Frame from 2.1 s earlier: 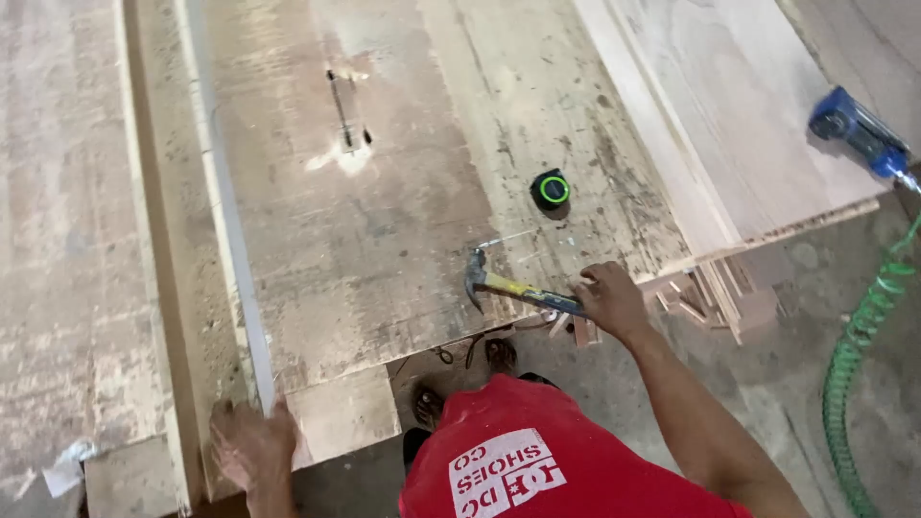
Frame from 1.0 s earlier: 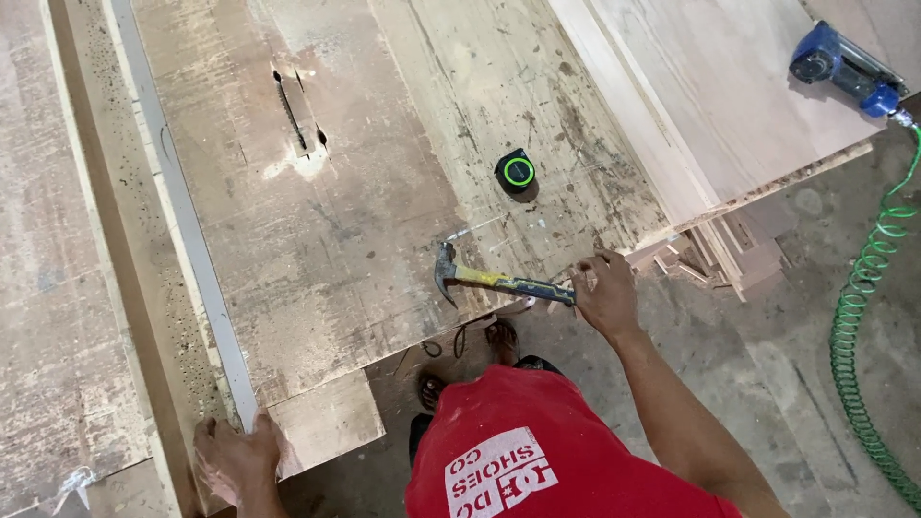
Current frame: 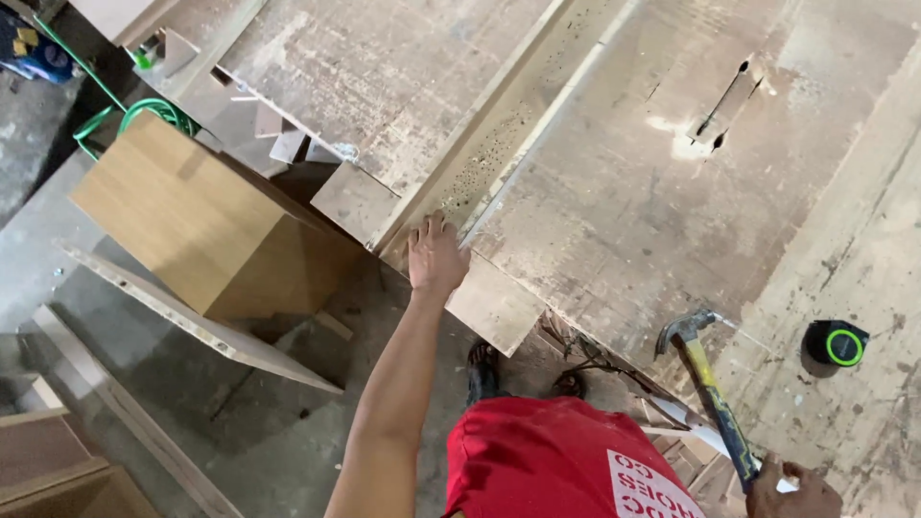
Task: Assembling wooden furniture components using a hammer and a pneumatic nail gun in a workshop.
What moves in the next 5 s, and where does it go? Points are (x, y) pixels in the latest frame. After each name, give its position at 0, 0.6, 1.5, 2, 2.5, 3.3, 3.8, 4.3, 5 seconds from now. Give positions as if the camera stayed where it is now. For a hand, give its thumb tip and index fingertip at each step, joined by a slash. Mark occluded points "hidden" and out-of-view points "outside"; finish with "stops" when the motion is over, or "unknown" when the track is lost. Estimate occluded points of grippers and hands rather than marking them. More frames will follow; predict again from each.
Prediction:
long wooden T-shaped saw fence: (504, 129) (499, 140) (495, 140) (487, 138) (442, 189) stops
left hand: (468, 250)/(452, 227) (467, 248)/(450, 227) (464, 242)/(443, 212) (456, 251)/(439, 213) (422, 326)/(410, 295) (394, 479)/(380, 455) (387, 471)/(372, 457) (391, 483)/(376, 464) (386, 481)/(372, 469)
right hand: (774, 456)/(784, 470) (777, 454)/(788, 467) (762, 440)/(774, 463) (700, 467)/(731, 485) outside outside outside outside outside

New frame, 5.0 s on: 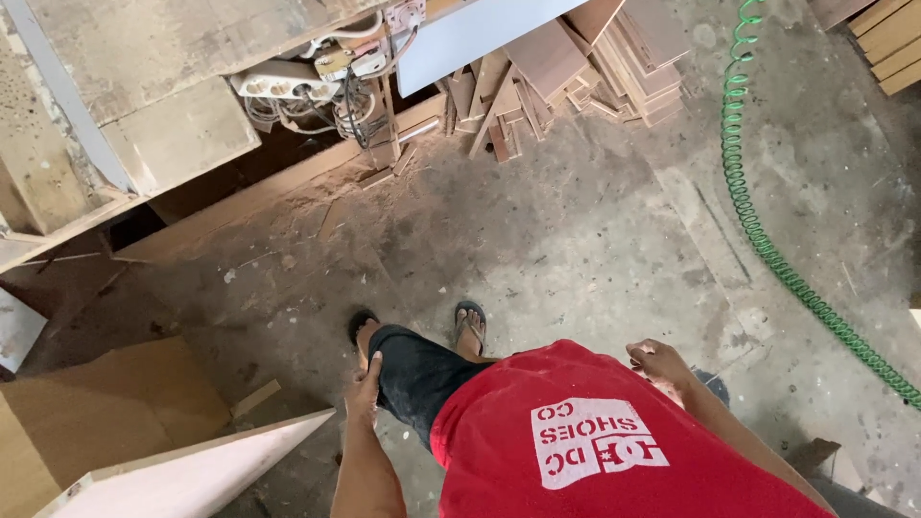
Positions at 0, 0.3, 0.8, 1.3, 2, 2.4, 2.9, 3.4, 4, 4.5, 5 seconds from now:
left hand: (382, 353)/(375, 371) (376, 357)/(370, 373) (380, 359)/(379, 380) (383, 362)/(374, 374) (381, 360)/(372, 373) (392, 338)/(384, 349) (444, 273)/(438, 283) (505, 185)/(491, 194) outside/(536, 3) outside outside
right hand: (633, 348)/(632, 349) (626, 345)/(625, 347) (623, 345)/(624, 348) (621, 345)/(623, 347) (618, 331)/(619, 338) (623, 332)/(622, 342) (633, 333)/(628, 344) (652, 280)/(645, 296) (691, 162)/(685, 176) (712, 6)/(705, 23) outside

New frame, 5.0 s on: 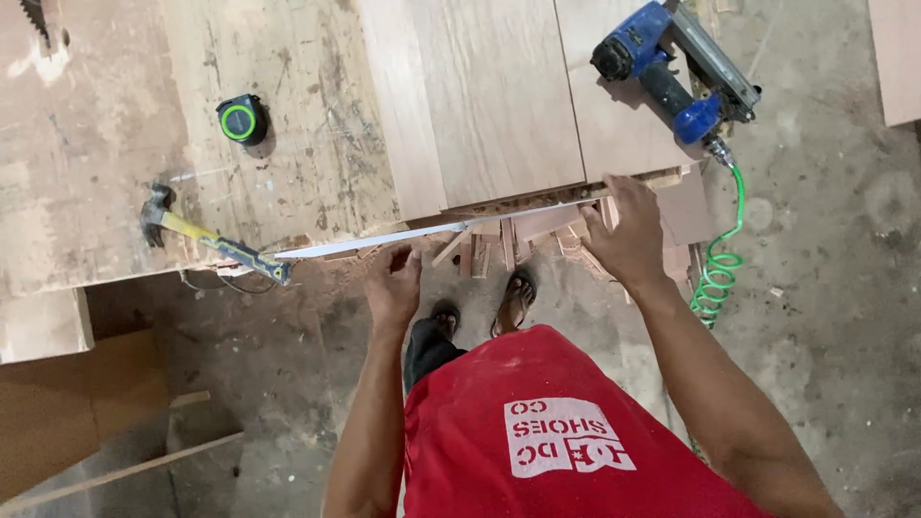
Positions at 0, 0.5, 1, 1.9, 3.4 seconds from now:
blue pneumatic nail gun: (672, 75) (672, 75) (672, 75) (667, 57) (605, 417)
left hand: (417, 251)/(408, 245) (411, 251)/(403, 244) (416, 252)/(407, 244) (387, 345)/(382, 342) (371, 278)/(367, 271)
right hand: (584, 211)/(603, 178) (569, 204)/(584, 161) (592, 187)/(604, 147) (658, 99)/(676, 101) (594, 437)/(613, 431)

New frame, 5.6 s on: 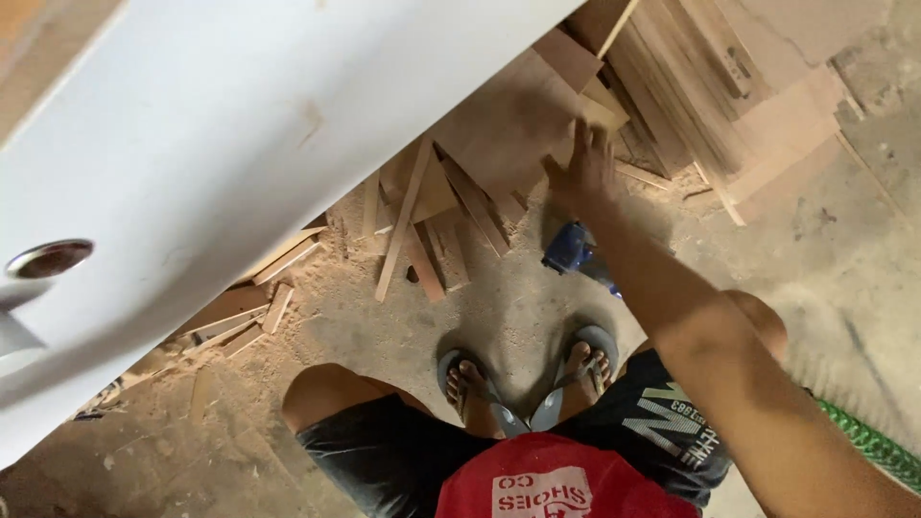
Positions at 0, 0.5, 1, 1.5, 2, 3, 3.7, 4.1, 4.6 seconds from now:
rectangular plywood panel with dark grain mark: (504, 127) (491, 149) (446, 212) outside hidden hidden hidden hidden hidden
right hand: (544, 163)/(583, 119) (504, 196)/(555, 165) (510, 241)/(510, 220) outside unknown

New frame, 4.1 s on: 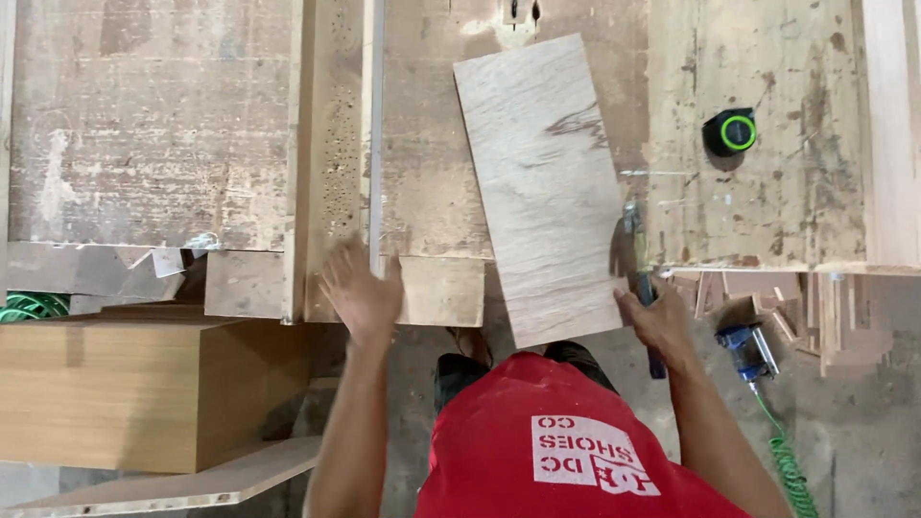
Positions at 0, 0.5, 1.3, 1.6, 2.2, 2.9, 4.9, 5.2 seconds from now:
claw hammer with yellow and black handle: (642, 281) (650, 277) (703, 263) (700, 281) (662, 228) (362, 234) (361, 131) (357, 47)
rectangular plywood panel with dark grain mark: (541, 190) (544, 193) (574, 187) (581, 201) (590, 192) stops
long wooden T-shaped saw fence: (335, 158) (336, 147) (332, 145) (332, 148) (269, 174) (212, 257) hidden hidden
left hand: (395, 257)/(360, 238) (377, 262)/(357, 228) (387, 288)/(355, 243) (352, 321)/(355, 271) (306, 360)/(265, 319) outside/(157, 510) unknown
right hand: (618, 290)/(633, 297) (617, 285)/(632, 299) (665, 273)/(684, 286) (664, 289)/(679, 305) (650, 243)/(676, 259) (372, 271)/(390, 276) (362, 143)/(363, 174) (347, 47)/(353, 80)

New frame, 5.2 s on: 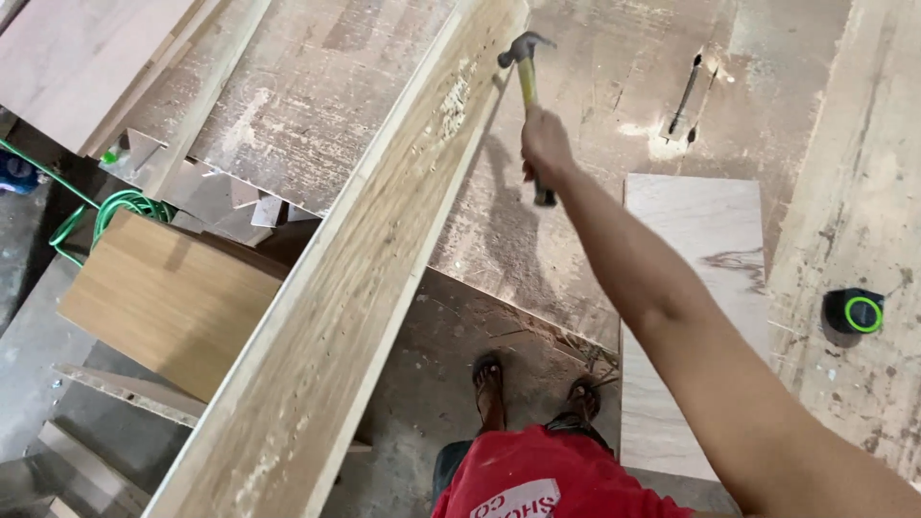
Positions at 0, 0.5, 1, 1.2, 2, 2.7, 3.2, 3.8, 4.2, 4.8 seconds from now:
claw hammer with yellow and black handle: (532, 112) (530, 76) (552, 109) (630, 209) (802, 448) (662, 397) (666, 379) (673, 378) stops
rectangular plywood panel with dark grain mark: (698, 309) (698, 309) (698, 309) (698, 309) (690, 312) (612, 268) (620, 253) (626, 251) stops
long wooden T-shaped saw fence: hidden hidden hidden (372, 245) (502, 227) (504, 234) (522, 223) (529, 228) (532, 224) (532, 221)
right hand: (532, 112)/(521, 137) (532, 67)/(515, 97) (534, 108)/(540, 134) (598, 213)/(606, 244) (748, 436)/(760, 417) (630, 393)/(648, 372) (642, 374)/(648, 384) (651, 378)/(652, 390) (652, 376)/(660, 384) (657, 370)/(660, 369)

